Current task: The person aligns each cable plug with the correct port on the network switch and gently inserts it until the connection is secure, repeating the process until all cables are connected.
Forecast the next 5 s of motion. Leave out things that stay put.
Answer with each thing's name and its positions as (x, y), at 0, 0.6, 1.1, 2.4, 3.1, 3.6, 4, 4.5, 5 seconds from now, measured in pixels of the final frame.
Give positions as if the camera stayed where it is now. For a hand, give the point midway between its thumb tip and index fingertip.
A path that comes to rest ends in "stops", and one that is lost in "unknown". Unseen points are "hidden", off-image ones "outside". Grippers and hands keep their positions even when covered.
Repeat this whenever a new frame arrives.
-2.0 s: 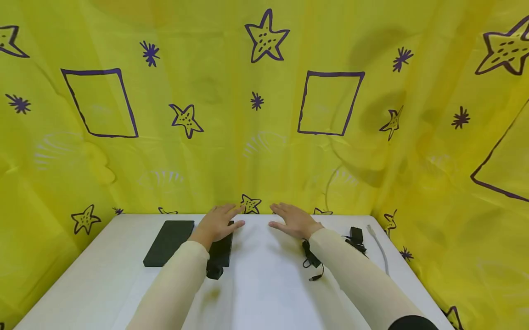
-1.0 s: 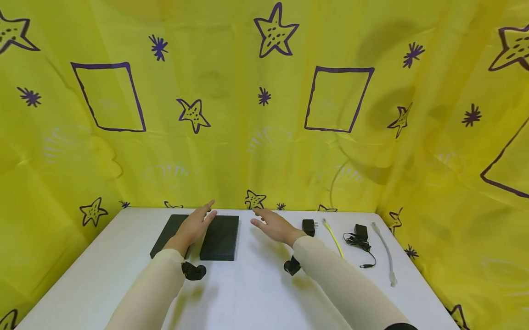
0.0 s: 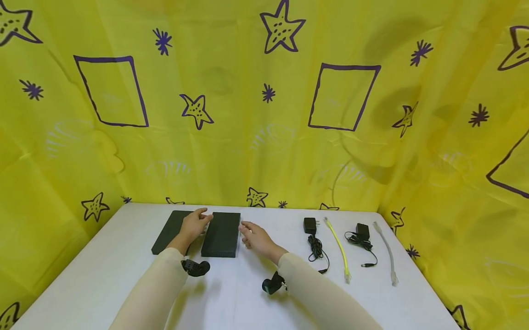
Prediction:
black network switch: (222, 234) (222, 234) (221, 233) (220, 232) (224, 233) (231, 235) (237, 236) (245, 239) (254, 241)
left hand: (212, 213) (213, 218) (214, 222) (212, 224) (215, 225) (221, 227) (228, 228) (235, 231) (243, 233)
right hand: (243, 226) (241, 232) (239, 236) (238, 237) (242, 238) (248, 239) (255, 242) (263, 244) (271, 247)

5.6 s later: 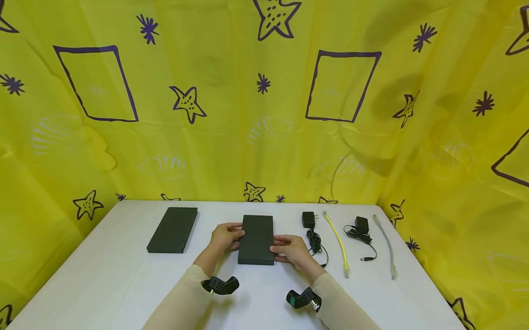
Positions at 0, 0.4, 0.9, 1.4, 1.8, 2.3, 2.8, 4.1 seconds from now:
left hand: (246, 230) (245, 236) (247, 245) (246, 245) (246, 245) (244, 242) stops
right hand: (276, 245) (276, 244) (275, 244) (276, 228) (275, 228) (276, 230) (278, 231) (276, 220)

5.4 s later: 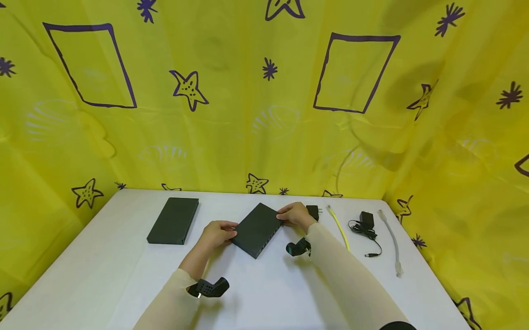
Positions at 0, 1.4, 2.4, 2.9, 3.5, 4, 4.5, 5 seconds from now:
black network switch: (257, 230) (257, 228) (258, 227) (261, 223) (263, 219) stops
left hand: (240, 231) (237, 232) (238, 231) (240, 222) (242, 215) stops

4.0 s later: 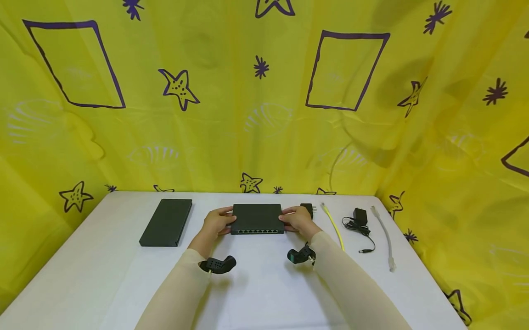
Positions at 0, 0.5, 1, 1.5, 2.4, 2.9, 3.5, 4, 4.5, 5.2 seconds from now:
black power adapter with bundled cord: (308, 210) (308, 210) (308, 210) (308, 210) (308, 210) (309, 228) (309, 227) (309, 225) (307, 215) (306, 211)
right hand: (284, 216) (285, 214) (285, 215) (293, 226) (320, 262) (320, 261) (319, 261) (316, 259) (311, 253) (295, 246)

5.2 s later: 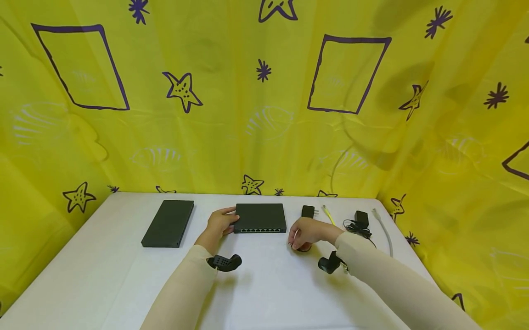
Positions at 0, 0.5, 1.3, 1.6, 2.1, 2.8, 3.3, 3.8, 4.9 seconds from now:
right hand: (297, 248) (291, 245) (288, 240) (288, 239) (289, 240) (288, 239) (288, 237) stops

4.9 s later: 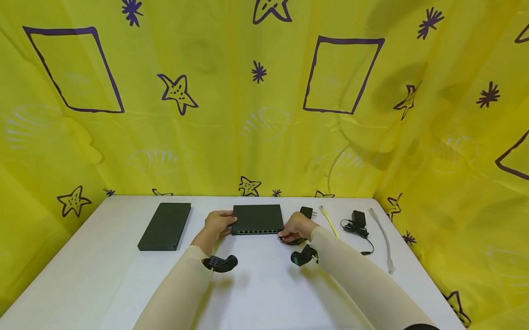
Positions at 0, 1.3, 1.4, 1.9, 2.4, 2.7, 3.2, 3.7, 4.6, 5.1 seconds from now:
black power adapter with bundled cord: (306, 213) (297, 238) (297, 238) (301, 230) stops
right hand: (285, 235) (283, 233) (283, 233) (288, 227) (304, 213) (310, 217) (311, 223) (313, 219) (317, 213) (315, 212)

